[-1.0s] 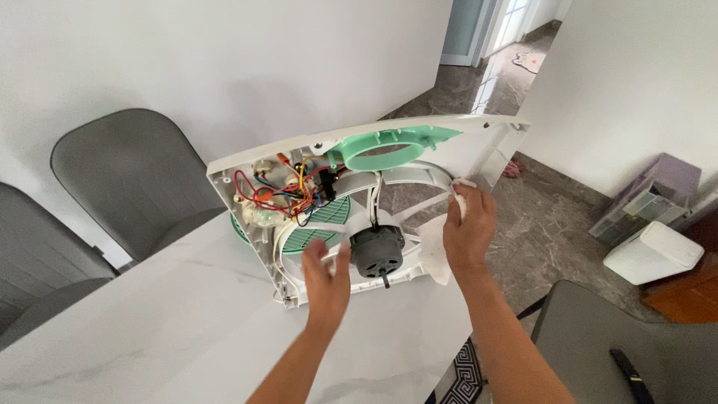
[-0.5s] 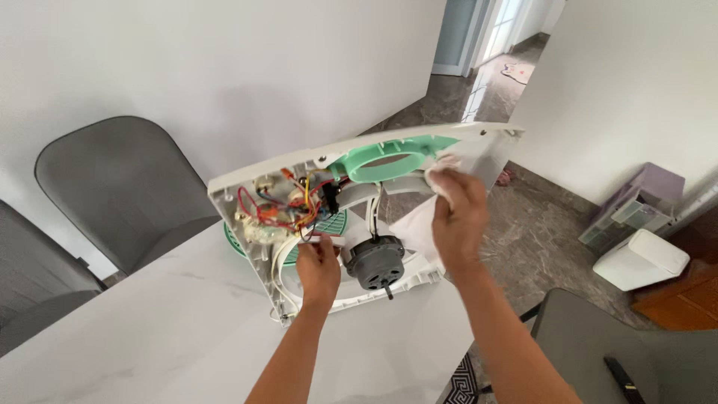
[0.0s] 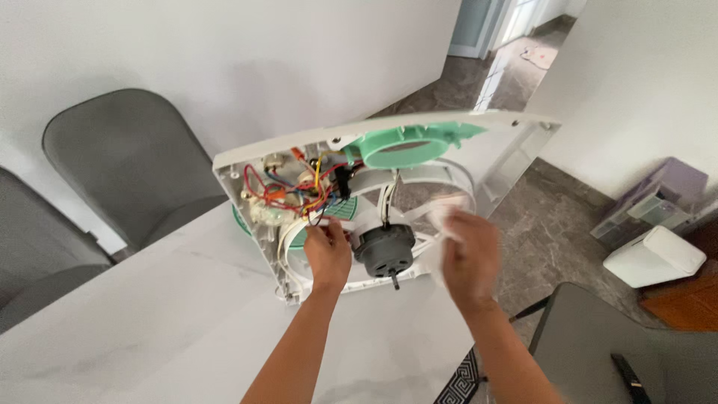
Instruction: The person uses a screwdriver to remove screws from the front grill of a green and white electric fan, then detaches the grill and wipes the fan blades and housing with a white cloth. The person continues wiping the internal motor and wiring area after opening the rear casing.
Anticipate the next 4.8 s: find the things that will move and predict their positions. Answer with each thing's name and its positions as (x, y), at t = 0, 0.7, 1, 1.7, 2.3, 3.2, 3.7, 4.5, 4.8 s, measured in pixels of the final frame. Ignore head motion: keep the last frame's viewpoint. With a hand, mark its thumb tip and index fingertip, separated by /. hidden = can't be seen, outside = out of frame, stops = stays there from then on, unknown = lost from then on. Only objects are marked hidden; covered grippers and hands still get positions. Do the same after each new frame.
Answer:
white cloth: (436, 241) (412, 263) (415, 261) (395, 241) (356, 318) (413, 271) (501, 244) (424, 278) (417, 293)
right hand: (457, 224)/(452, 211) (416, 233)/(400, 221) (414, 232)/(395, 223) (409, 263)/(388, 253) (384, 275)/(370, 266) (431, 249)/(423, 226) (437, 229)/(435, 224) (432, 272)/(429, 250) (407, 277)/(406, 269)

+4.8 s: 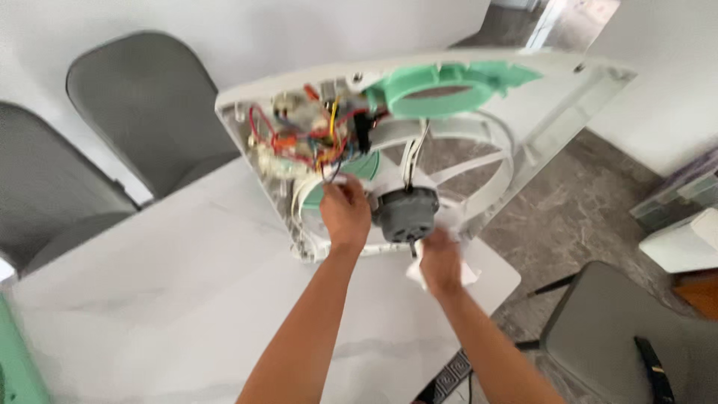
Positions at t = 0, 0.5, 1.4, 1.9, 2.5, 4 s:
white fan housing with motor and wiring: (404, 157) (403, 154) (391, 162) stops
white cloth: (435, 260) (449, 263) (383, 278) (383, 280) (333, 268) (303, 238)
left hand: (352, 175)/(348, 189) (352, 173)/(348, 189) (337, 176)/(335, 186) (273, 224)/(250, 220) (250, 192)/(263, 177) (247, 193)/(276, 178)
right hand: (425, 243)/(425, 236) (414, 243)/(416, 230) (428, 209)/(401, 209) (424, 209)/(395, 210) (335, 258)/(337, 242) (309, 226)/(306, 204)

